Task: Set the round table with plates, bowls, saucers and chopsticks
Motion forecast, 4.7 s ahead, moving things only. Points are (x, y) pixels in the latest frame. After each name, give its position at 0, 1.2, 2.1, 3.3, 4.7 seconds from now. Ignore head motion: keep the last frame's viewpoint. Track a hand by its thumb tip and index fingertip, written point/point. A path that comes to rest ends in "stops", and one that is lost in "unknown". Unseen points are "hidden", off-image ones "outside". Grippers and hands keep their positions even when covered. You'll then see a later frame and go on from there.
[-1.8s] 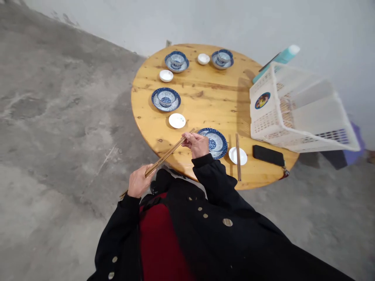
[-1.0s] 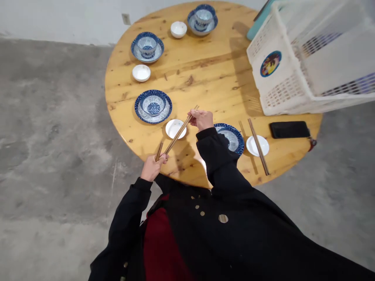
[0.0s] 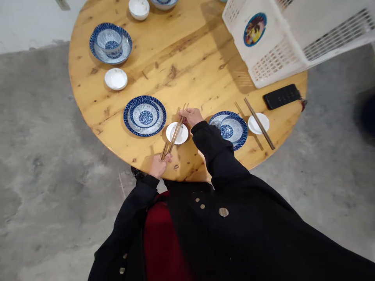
pair of wooden chopsticks: (165, 150) (168, 148) (168, 149) hidden (122, 148)
pair of wooden chopsticks: (164, 150) (167, 148) (167, 149) hidden (120, 148)
right hand: (176, 111)/(181, 115) (179, 111)/(181, 115) (180, 108)/(181, 115) (178, 127)/(183, 132) (176, 129)/(180, 133)

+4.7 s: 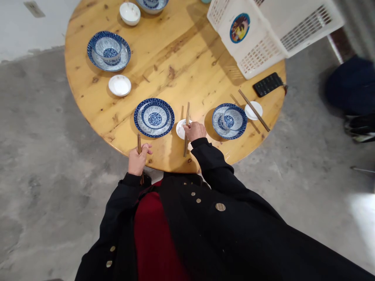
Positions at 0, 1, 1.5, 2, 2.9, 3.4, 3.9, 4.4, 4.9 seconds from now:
pair of wooden chopsticks: (140, 151) (139, 159) (115, 161) (91, 163) (87, 101) (86, 91) (81, 87) (86, 84) (93, 80)
pair of wooden chopsticks: (139, 151) (137, 159) (114, 161) (89, 163) (85, 101) (84, 90) (79, 86) (84, 83) (105, 87)
left hand: (147, 145)/(151, 148) (151, 146)/(154, 154) (130, 159)/(127, 162) (99, 177)/(104, 172) (97, 111)/(100, 114) (91, 103)/(98, 103) (91, 100)/(96, 104) (92, 98)/(102, 101) (96, 96)/(103, 100)
right hand: (184, 126)/(187, 129) (147, 143)/(146, 139) (106, 170)/(107, 173) (73, 165)/(80, 166) (57, 90)/(60, 93) (61, 84)/(67, 91) (52, 77)/(55, 76) (56, 70)/(65, 76) (73, 66)/(78, 71)

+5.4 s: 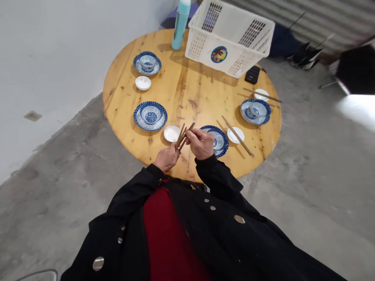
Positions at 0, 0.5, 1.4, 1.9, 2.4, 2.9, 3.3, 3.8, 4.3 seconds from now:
pair of wooden chopsticks: (186, 137) (181, 142) (171, 144) (172, 138) (171, 137) (171, 135) stops
pair of wooden chopsticks: (180, 137) (151, 139) (159, 154) (162, 149) (163, 145) (164, 142) (163, 141) (164, 140) (167, 140)
left hand: (179, 151)/(178, 147) (152, 147)/(155, 145) (163, 161)/(163, 166) (168, 154)/(165, 159) (168, 149)/(165, 154) (168, 147)/(164, 152) (168, 146)/(166, 150) (167, 144)/(165, 151) (169, 148)/(164, 150)
right hand: (187, 131)/(185, 136) (194, 123)/(194, 128) (176, 125)/(178, 128) (175, 123)/(178, 124) (176, 120)/(179, 123) (177, 120)/(179, 122) (174, 118)/(178, 121) (175, 118)/(177, 121) (186, 121)/(184, 122)

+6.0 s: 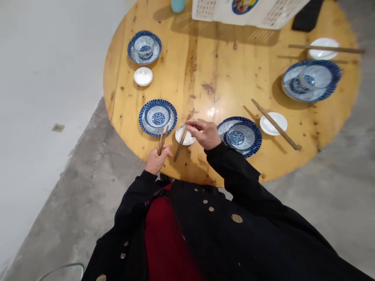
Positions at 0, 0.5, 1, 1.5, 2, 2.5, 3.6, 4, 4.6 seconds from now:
pair of wooden chopsticks: (162, 143) (144, 151) (112, 113) (102, 112) (98, 87) (126, 79) (138, 72) (143, 74) (144, 76)
left hand: (168, 147)/(169, 152) (155, 149)/(156, 152) (81, 143)/(90, 138) (89, 133)/(99, 132) (103, 105)/(110, 105) (111, 92)/(120, 100) (121, 77)/(122, 88) (125, 78)/(126, 86) (125, 77)/(124, 85)
right hand: (186, 127)/(182, 125) (137, 140)/(141, 146) (107, 104)/(116, 110) (102, 97)/(110, 108) (99, 76)/(103, 87) (123, 56)/(128, 72) (148, 62)/(148, 67) (155, 68)/(155, 71) (159, 71)/(156, 73)

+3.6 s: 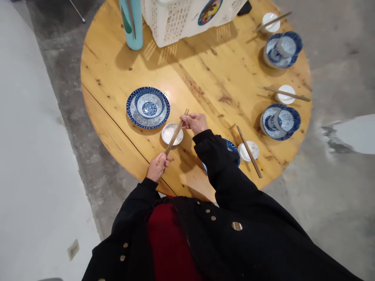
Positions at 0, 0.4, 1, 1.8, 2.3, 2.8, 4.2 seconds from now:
left hand: (167, 153)/(169, 160) (168, 150)/(169, 155) (166, 148)/(166, 155) (143, 154)/(145, 157) (158, 150)/(153, 146) (167, 146)/(160, 145) (163, 148)/(157, 143)
right hand: (178, 117)/(181, 121) (179, 115)/(182, 118) (181, 115)/(182, 119) (199, 128)/(196, 125) (204, 171)/(199, 170) (205, 172)/(199, 170) (205, 174)/(199, 173)

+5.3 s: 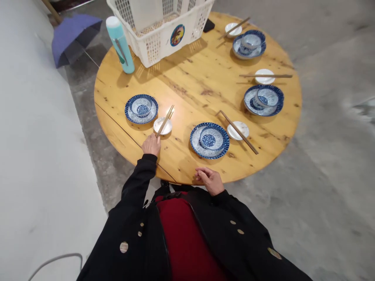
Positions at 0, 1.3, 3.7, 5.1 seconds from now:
pair of wooden chopsticks: (239, 132) (239, 132) (239, 132) (323, 109)
pair of wooden chopsticks: (164, 123) (162, 126) (165, 109) (351, 103)
left hand: (158, 137)/(156, 138) (148, 142)/(145, 140) (174, 133)/(171, 134) outside/(353, 125)
right hand: (197, 170)/(195, 171) (201, 175)/(200, 176) (280, 174)/(270, 175) (355, 132)/(338, 143)

